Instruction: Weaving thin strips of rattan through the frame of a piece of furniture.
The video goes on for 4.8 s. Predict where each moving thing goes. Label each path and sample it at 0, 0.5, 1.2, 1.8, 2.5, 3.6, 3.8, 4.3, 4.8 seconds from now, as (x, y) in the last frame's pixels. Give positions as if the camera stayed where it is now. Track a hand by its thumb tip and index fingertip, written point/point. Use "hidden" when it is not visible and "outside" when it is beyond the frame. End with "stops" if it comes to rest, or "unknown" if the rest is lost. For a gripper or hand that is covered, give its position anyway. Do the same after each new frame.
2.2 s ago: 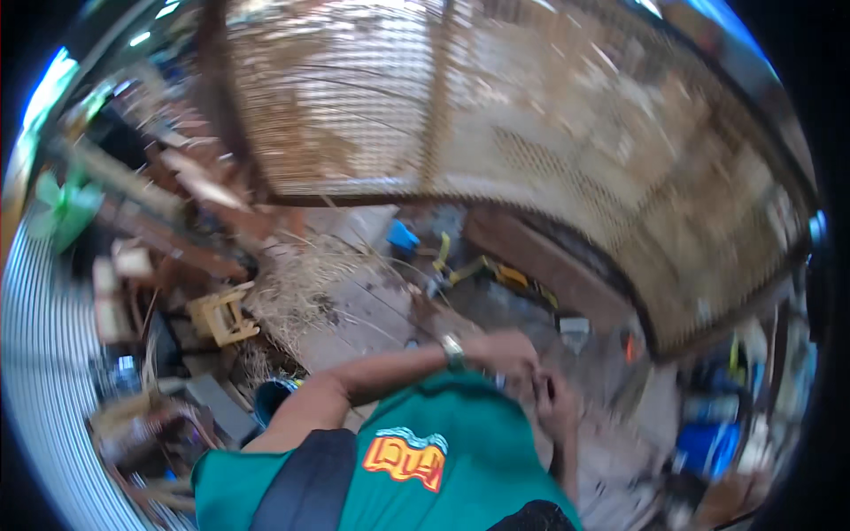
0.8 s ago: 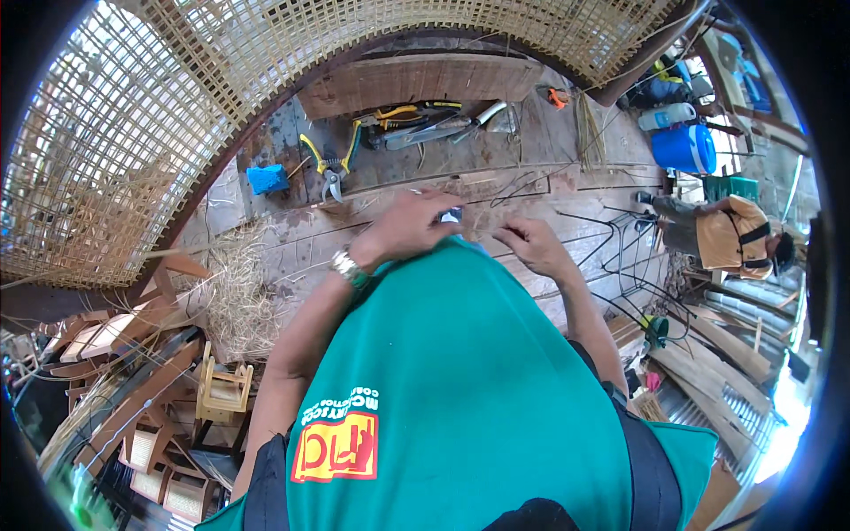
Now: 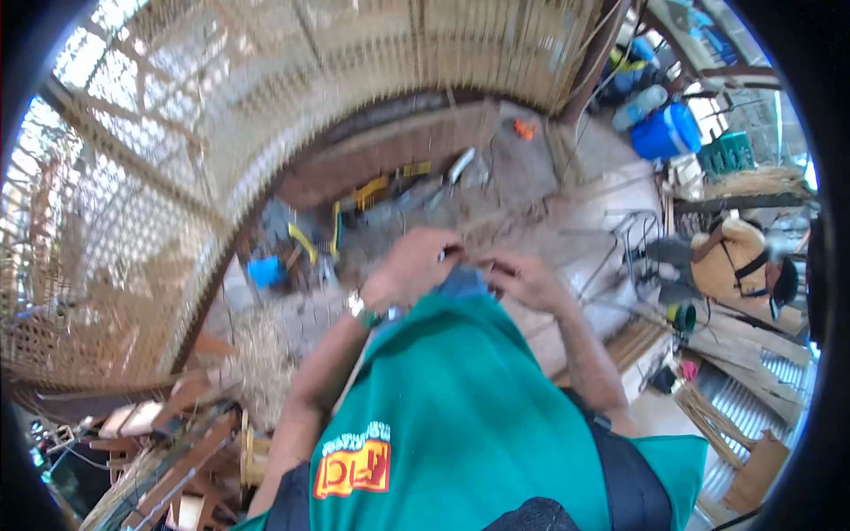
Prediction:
thin rattan strip: (473, 263) (406, 78) (470, 74) (514, 76) outside outside outside outside outside
left hand: (436, 258)/(435, 254) (368, 66)/(365, 55) (279, 48)/(274, 43) (353, 198)/(351, 199) outside outside outside outside outside
right hand: (464, 280)/(456, 272) (386, 100)/(382, 97) (481, 16)/(476, 7) (506, 84)/(504, 84) outside outside outside outside outside

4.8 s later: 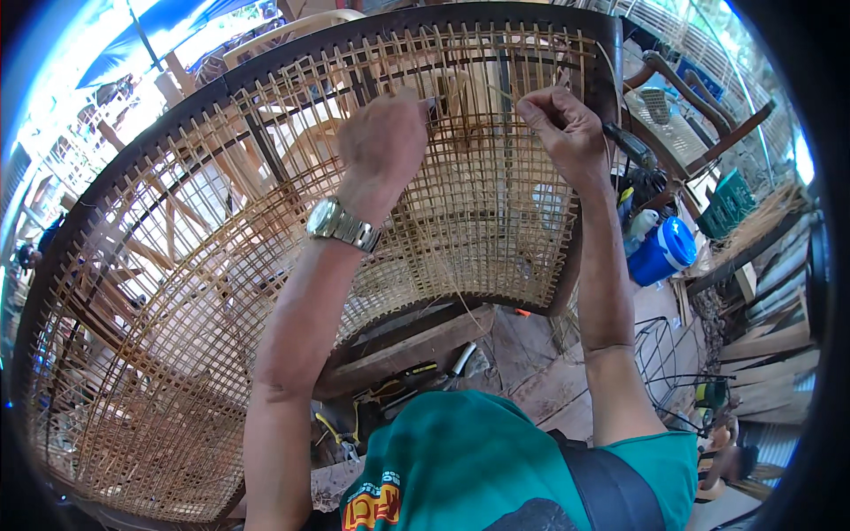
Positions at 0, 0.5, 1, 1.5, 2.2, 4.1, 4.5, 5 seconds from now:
thin rattan strip: (509, 97) (507, 98) (469, 93) (475, 88) (473, 92) (481, 107) (487, 104) (475, 109)
small knife with green handle: (426, 105) (429, 100) (429, 97) (417, 96) (429, 94) (398, 124) (403, 119) (408, 112)
left hand: (405, 108)/(384, 124) (403, 105)/(381, 118) (398, 108)/(386, 105) (390, 101)/(378, 115) (392, 105)/(384, 98) (370, 131)/(356, 141) (386, 115)/(362, 129) (378, 114)/(364, 117)
right hand: (499, 107)/(499, 109) (497, 107)/(497, 106) (455, 99)/(457, 98) (462, 92)/(463, 92) (458, 97)/(461, 96) (462, 112)/(460, 106) (470, 111)/(467, 106) (458, 115)/(458, 112)

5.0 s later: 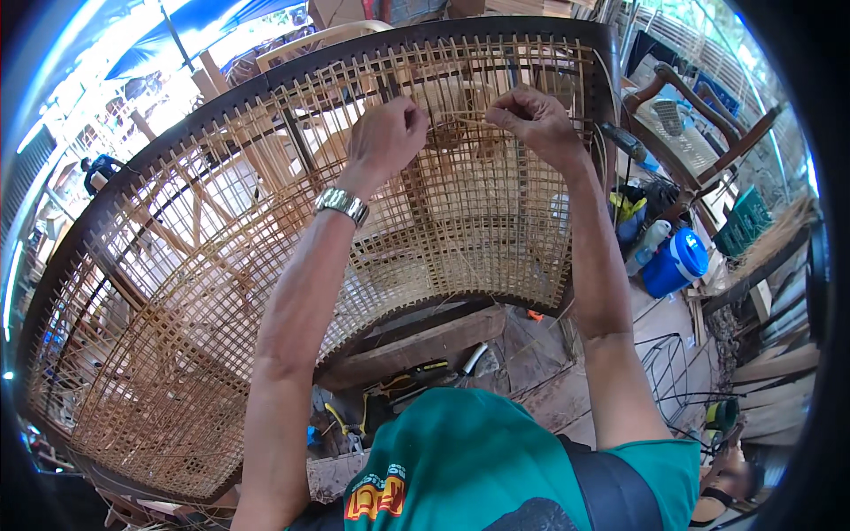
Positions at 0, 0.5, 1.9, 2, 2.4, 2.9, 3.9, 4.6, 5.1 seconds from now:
thin rattan strip: (479, 113) (470, 110) (337, 144) (303, 162) (438, 87) (469, 117) (462, 117) (468, 115) (460, 117)
small knife with green handle: (425, 115) (413, 112) (245, 210) (240, 223) (261, 180) (359, 135) hidden (382, 129) (381, 125)
left hand: (399, 116)/(388, 119) (392, 120)/(389, 117) (233, 229)/(227, 238) (230, 243)/(225, 250) (237, 197)/(238, 198) (335, 143)/(325, 152) (351, 141)/(341, 152) (356, 137)/(348, 152) (353, 131)/(347, 141)
right hand: (465, 118)/(466, 116) (459, 115)/(463, 116) (366, 163)/(358, 144) (316, 189)/(307, 169) (435, 111)/(432, 113) (465, 123)/(461, 121) (462, 139)/(457, 130) (467, 134)/(463, 128) (459, 134)/(455, 129)

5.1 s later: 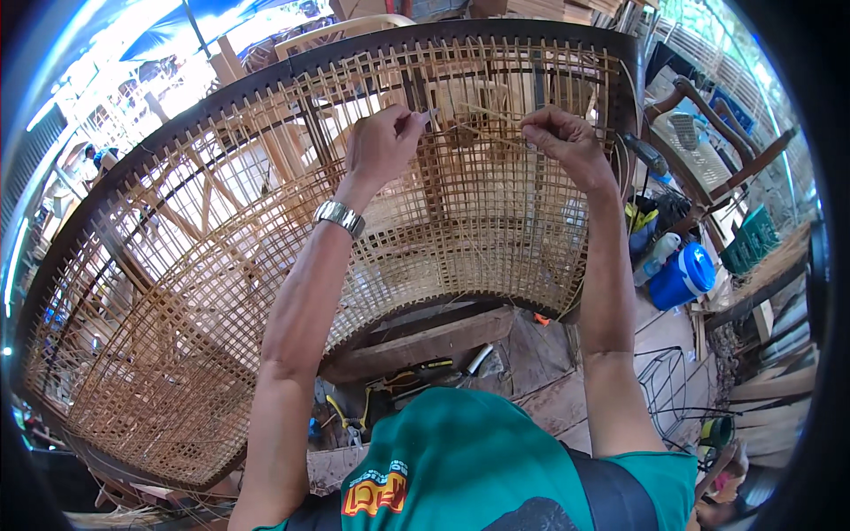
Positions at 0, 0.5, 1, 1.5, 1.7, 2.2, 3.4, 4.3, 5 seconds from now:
thin rattan strip: (505, 117) (497, 125) (492, 122) (452, 111) (449, 116) (358, 163) (496, 111) stops
small knife with green handle: (425, 117) (426, 115) (436, 113) (433, 114) (418, 120) (273, 221) (396, 129) (404, 118) (402, 113)
left hand: (397, 120)/(387, 130) (395, 126)/(392, 121) (392, 130)/(391, 117) (397, 124)/(396, 120) (386, 129)/(378, 134) (251, 221)/(246, 230) (367, 133)/(362, 143) (376, 126)/(363, 132) (373, 125)/(354, 127)
right hand: (503, 134)/(498, 129) (493, 135)/(490, 132) (485, 128)/(486, 125) (434, 111)/(446, 112) (431, 112)/(469, 125) (391, 144)/(397, 105) (485, 117)/(485, 113) (489, 116)/(486, 112) (485, 122)/(482, 116)

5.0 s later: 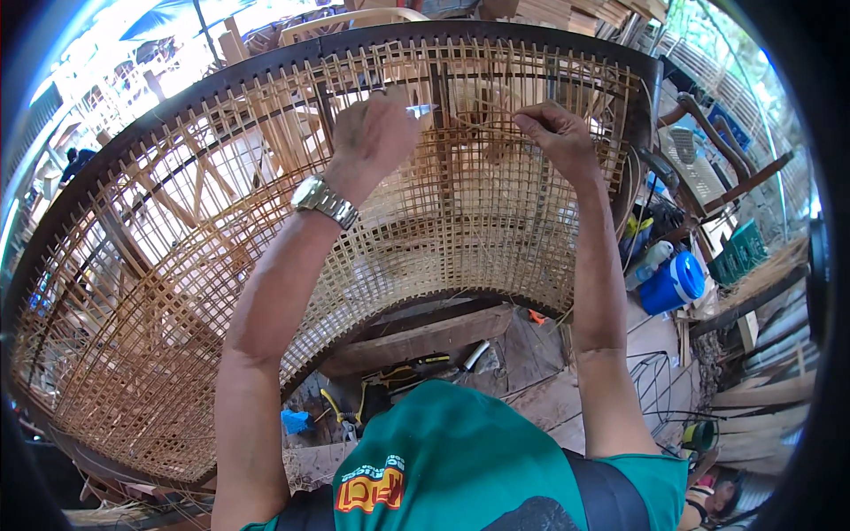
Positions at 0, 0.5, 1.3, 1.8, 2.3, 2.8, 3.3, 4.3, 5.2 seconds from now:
thin rattan strip: (505, 118) (500, 118) (511, 120) (492, 82) (441, 89) (451, 86) (481, 118) (426, 114) (614, 184)
small knife with green handle: (417, 110) (419, 109) (427, 112) (427, 111) (419, 109) (413, 110) (419, 111) (351, 130) (398, 140)
left hand: (388, 119)/(368, 120) (392, 110)/(369, 120) (394, 107)/(382, 126) (393, 112)/(384, 120) (386, 109)/(376, 120) (379, 118)/(370, 121) (383, 122)/(375, 121) (319, 139)/(302, 148) (350, 148)/(341, 166)
right hand: (495, 124)/(492, 118) (490, 122)/(487, 118) (500, 125)/(497, 120) (477, 98)/(480, 94) (417, 91)/(424, 89) (446, 100)/(440, 96) (470, 122)/(470, 121) (414, 120)/(424, 112) (602, 198)/(602, 196)

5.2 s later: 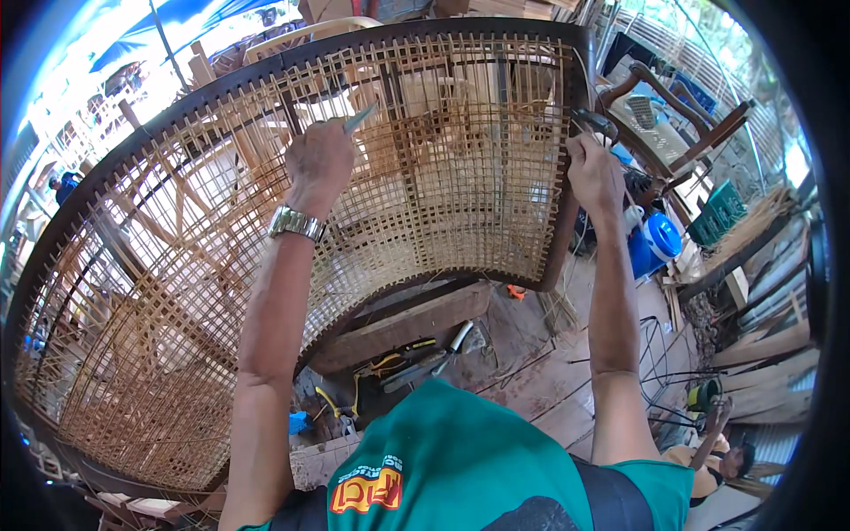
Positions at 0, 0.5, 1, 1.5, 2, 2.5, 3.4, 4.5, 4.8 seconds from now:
thin rattan strip: (551, 133) (518, 110) (538, 121) (619, 172) (467, 110) (471, 105) (465, 78) (455, 99) (455, 99)
small knife with green handle: (355, 121) (352, 123) (349, 124) (347, 126) hidden hidden (364, 111) (373, 108) (377, 104)
left hand: (316, 131)/(310, 148) (58, 396)/(55, 379) (59, 334)/(44, 297) (319, 136)/(307, 141) unknown
right hand: (541, 146)/(543, 146) (507, 111)/(512, 115) (541, 147)/(522, 153) (706, 265)/(690, 260) (445, 105)/(467, 112) (467, 106)/(476, 113) (454, 77)/(449, 82) (442, 107)/(438, 97) (443, 111)/(438, 101)

